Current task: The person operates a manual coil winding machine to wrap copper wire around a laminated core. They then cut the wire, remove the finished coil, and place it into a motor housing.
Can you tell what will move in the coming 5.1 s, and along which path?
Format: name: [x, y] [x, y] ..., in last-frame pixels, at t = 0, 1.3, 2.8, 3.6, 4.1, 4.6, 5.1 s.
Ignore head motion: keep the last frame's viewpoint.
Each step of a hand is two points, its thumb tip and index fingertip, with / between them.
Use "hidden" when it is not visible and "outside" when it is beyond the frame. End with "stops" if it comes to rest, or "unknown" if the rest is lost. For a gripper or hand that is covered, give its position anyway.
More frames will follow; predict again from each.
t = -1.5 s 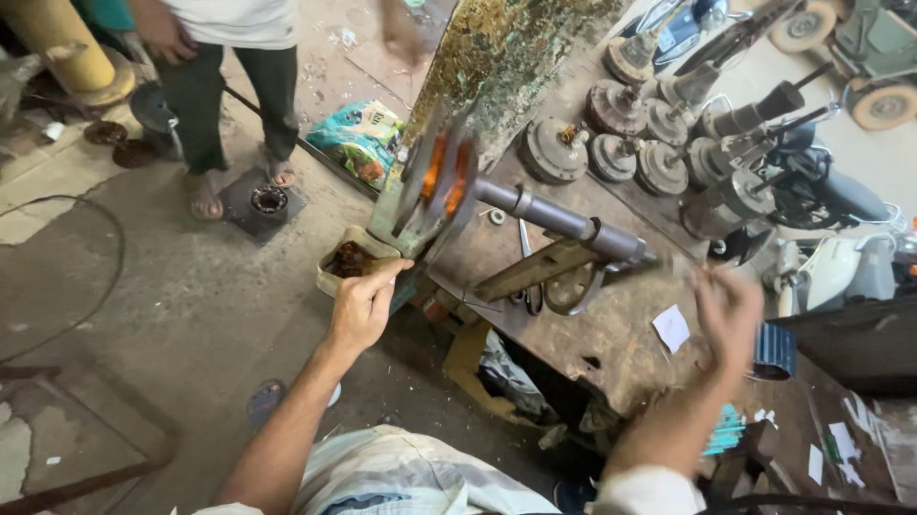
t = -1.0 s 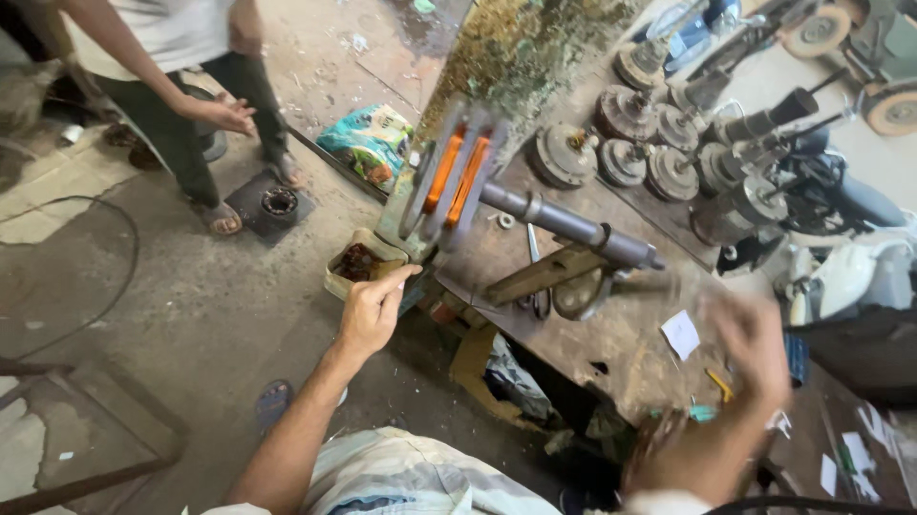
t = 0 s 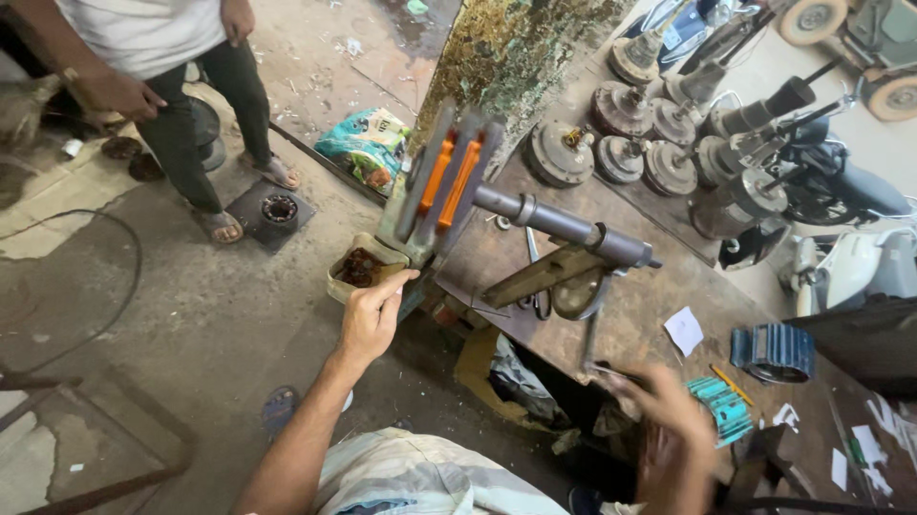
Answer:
metal crank handle: [602, 372] [688, 311] [600, 314] [653, 360] [605, 373] [577, 338] [597, 313]
right hand: [609, 381]/[606, 366] [701, 319]/[698, 315] [582, 301]/[579, 294] [666, 367]/[666, 363] [604, 382]/[605, 381] [584, 340]/[590, 342] [585, 299]/[591, 289]

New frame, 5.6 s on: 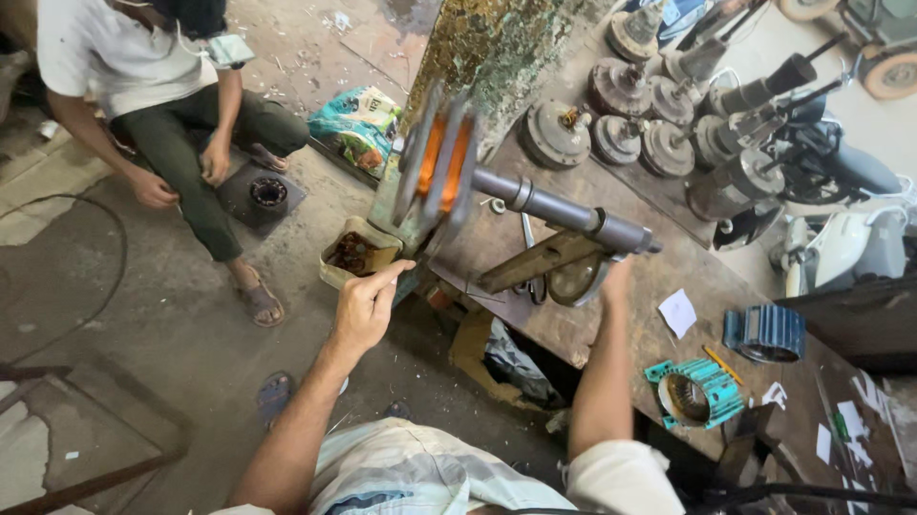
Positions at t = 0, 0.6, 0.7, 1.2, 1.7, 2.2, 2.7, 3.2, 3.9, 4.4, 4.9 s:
metal crank handle: [609, 262] [603, 265] [576, 326] [595, 286] [613, 258] [639, 220] [683, 230] [674, 318] [690, 245] [663, 327] [604, 355]
right hand: [610, 227]/[618, 209] [590, 251]/[591, 240] [574, 324]/[583, 332] [578, 271]/[583, 259] [595, 231]/[601, 220] [645, 197]/[650, 191] [685, 232]/[692, 229] [684, 313]/[686, 311] [697, 248]/[703, 242] [675, 329]/[676, 324] [602, 363]/[606, 361]

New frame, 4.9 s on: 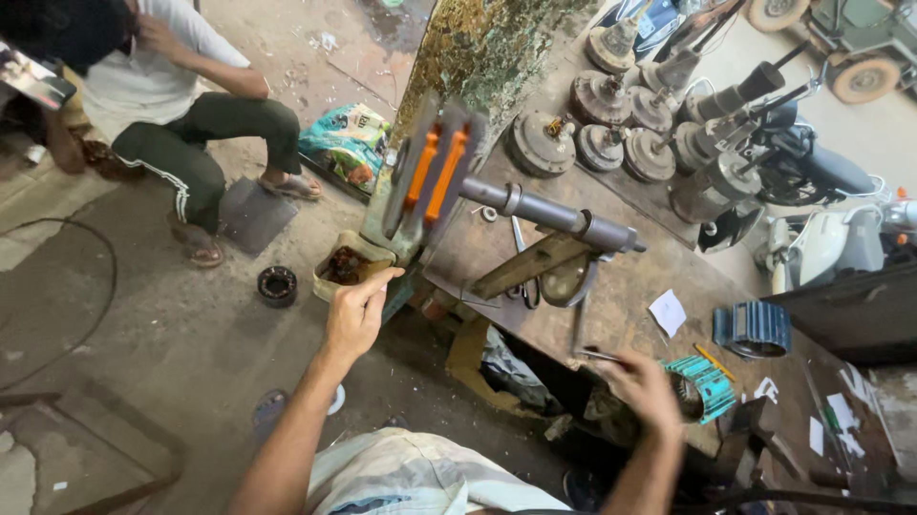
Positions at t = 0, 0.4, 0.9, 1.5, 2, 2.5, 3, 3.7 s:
metal crank handle: [599, 355] [603, 259] [638, 211] [657, 221] [570, 326] [572, 319] stops
coil former with copper wire: [436, 172] [432, 167] [434, 164] [428, 171] [416, 165] [450, 171] [457, 203] [444, 201]
brown slotted plate: hidden hidden hidden hidden [442, 168] [474, 176] [479, 212] [468, 209]
left hand: [381, 285]/[396, 269] [389, 288]/[404, 272] [387, 288]/[402, 273] [384, 289]/[399, 274] [385, 271]/[401, 259] [385, 298]/[402, 285] [379, 338]/[397, 333] [379, 299]/[379, 188]
right hand: [598, 365]/[600, 362] [600, 234]/[605, 214] [643, 200]/[640, 203] [666, 211]/[667, 218] [567, 309]/[570, 318] [580, 305]/[587, 308] [416, 321]/[422, 293] [419, 304]/[407, 279]

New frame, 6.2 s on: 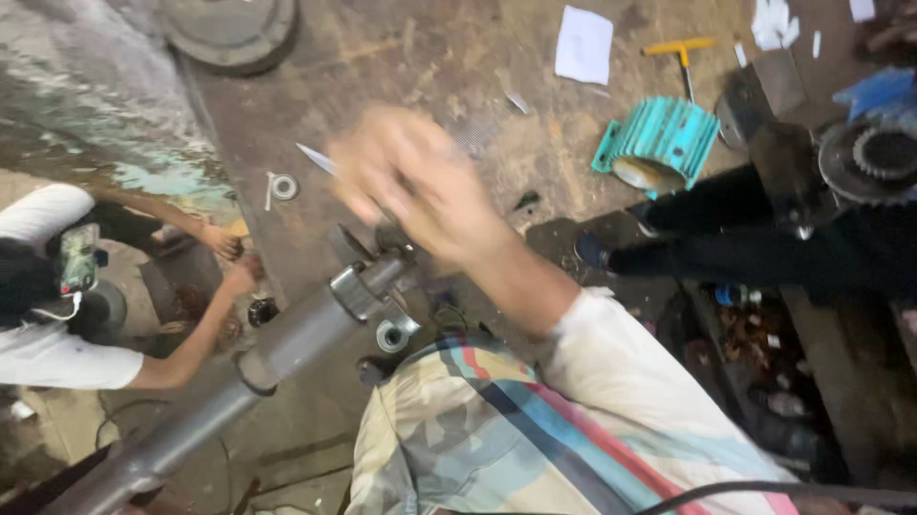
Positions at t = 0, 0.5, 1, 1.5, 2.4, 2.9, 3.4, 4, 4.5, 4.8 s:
metal crank handle: [375, 186] [372, 168] [416, 211] [413, 218] [458, 239] [430, 179] [409, 156] [409, 167] stops
coil former with copper wire: hidden [13, 471] [21, 461] [21, 452] [12, 487] [41, 513] outside [466, 368] [492, 189] [476, 173]
brown slotted plate: hidden [38, 465] [61, 433] [65, 428] [54, 463] [39, 509] [262, 425] [462, 350] [494, 186] [477, 169]
round metal spacer: hidden hidden hidden hidden hidden hidden hidden hidden [468, 160] [453, 147]
left hand: [108, 429]/outside [118, 405]/outside [150, 395]/[2, 489] [153, 375]/[10, 486] [130, 364]/outside [47, 491]/outside outside [442, 400]/[444, 336] [458, 200]/[495, 148] [446, 187]/[476, 124]
right hand: [419, 159]/[402, 186] [381, 126]/[376, 111] [412, 135]/[402, 137] [415, 168]/[413, 156] [514, 146]/[518, 177] [427, 170]/[411, 158] [419, 131]/[405, 138] [486, 312]/[441, 321] [510, 193]/[494, 157] [491, 172]/[478, 140]

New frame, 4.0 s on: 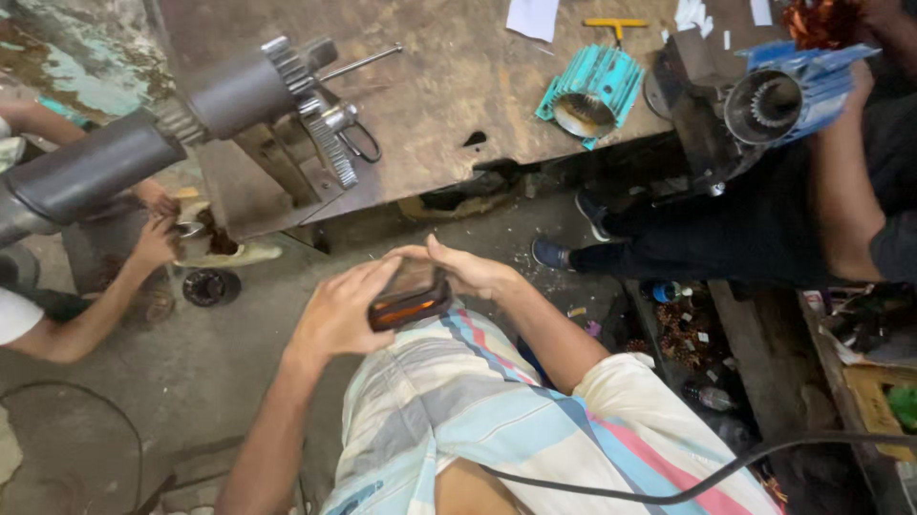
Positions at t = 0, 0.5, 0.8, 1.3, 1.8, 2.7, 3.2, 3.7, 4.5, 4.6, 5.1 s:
coil former with copper wire: [410, 298] [446, 134] [432, 120] [437, 125] [442, 115] [433, 116] [433, 114] [431, 118] [431, 122] stops
brown slotted plate: [407, 279] [458, 119] [446, 97] [450, 93] [446, 86] [437, 89] [439, 86] [438, 90] [438, 95] [438, 95] [419, 100]
round metal spacer: hidden [434, 85] [424, 68] [433, 69] [435, 65] [426, 93] [402, 126] [405, 130] [386, 119] stops
small metal nut: hidden hidden hidden [432, 62] [436, 56] [435, 87] [424, 99] [413, 111] stops
left hand: [385, 328]/[390, 259] [411, 140]/[448, 86] [401, 130]/[432, 66] [419, 164]/[442, 80] [438, 118]/[432, 59] [432, 137]/[416, 100] [415, 162]/[397, 129] [422, 164]/[402, 132] [454, 150]/[453, 161] [453, 150]/[453, 161] [421, 178]/[421, 187]
right hand: [432, 236]/[388, 256] [461, 138]/[448, 107] [444, 122]/[434, 94] [450, 116]/[447, 97] [459, 111]/[459, 103] [465, 123]/[466, 122] [465, 121]/[465, 118] [465, 123]/[466, 122] [478, 113]/[469, 117] stops

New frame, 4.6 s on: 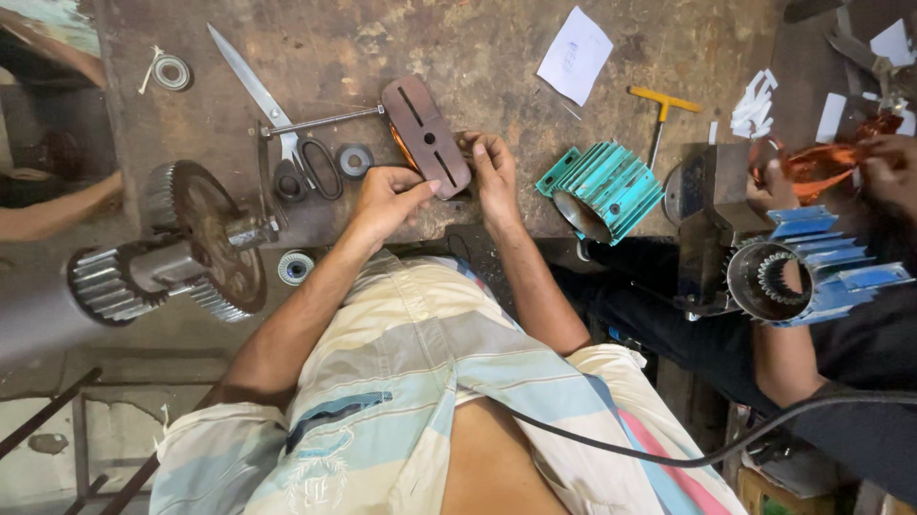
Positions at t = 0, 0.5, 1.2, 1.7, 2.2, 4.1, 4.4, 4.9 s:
brown slotted plate: [428, 137] [398, 150] [316, 75] stops
large black-handled scissors: [282, 124] [282, 124] [282, 124] [282, 124] [282, 124] [282, 124] [282, 124] [271, 158]
left hand: [437, 184]/[434, 191] [392, 205]/[391, 212] [317, 121]/[307, 119] [428, 199]/[428, 175] [438, 185]/[439, 173] [456, 185]/[462, 171] [457, 188]/[462, 170] [445, 187]/[449, 174]
right hand: [478, 142]/[468, 141] [475, 144]/[464, 141] [484, 137]/[475, 138] [477, 144]/[467, 143] [459, 151]/[450, 150] unknown

